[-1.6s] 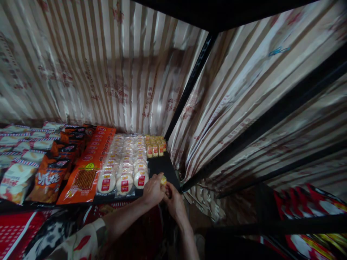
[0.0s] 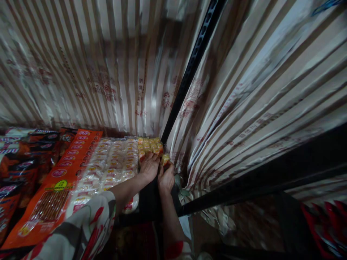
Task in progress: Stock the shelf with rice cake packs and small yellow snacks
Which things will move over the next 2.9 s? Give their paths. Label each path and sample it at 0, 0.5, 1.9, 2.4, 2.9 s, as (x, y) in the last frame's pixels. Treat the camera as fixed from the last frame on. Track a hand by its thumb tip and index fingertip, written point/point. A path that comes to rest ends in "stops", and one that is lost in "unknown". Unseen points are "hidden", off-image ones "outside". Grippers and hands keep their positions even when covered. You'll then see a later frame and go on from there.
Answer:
small yellow snack pack: (166, 160) (164, 155) (162, 153) stops
right hand: (163, 166)/(167, 162) (162, 162)/(162, 158) stops

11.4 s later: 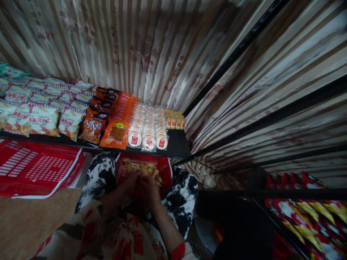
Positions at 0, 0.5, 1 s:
small yellow snack pack: (143, 175) (148, 174) (155, 170)
right hand: (141, 186)/(138, 184) (151, 178)/(152, 173) (157, 176)/(156, 171)

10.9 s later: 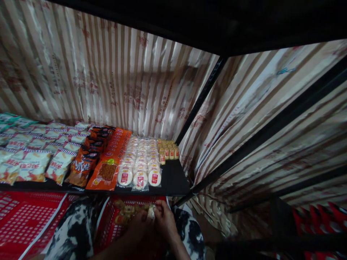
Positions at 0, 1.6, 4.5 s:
small yellow snack pack: (151, 214) (176, 185) (170, 159)
left hand: (156, 217)/(153, 222) (172, 188)/(175, 185) (171, 163)/(170, 159)
right hand: (155, 208)/(155, 205) (174, 188)/(175, 183) (171, 164)/(172, 159)

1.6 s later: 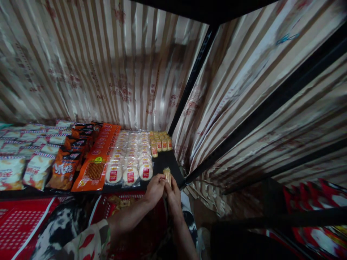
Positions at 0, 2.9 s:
small yellow snack pack: (168, 177) (162, 150)
left hand: (164, 181)/(167, 178) (163, 155)/(163, 151)
right hand: (166, 180)/(167, 175) (164, 156)/(165, 151)

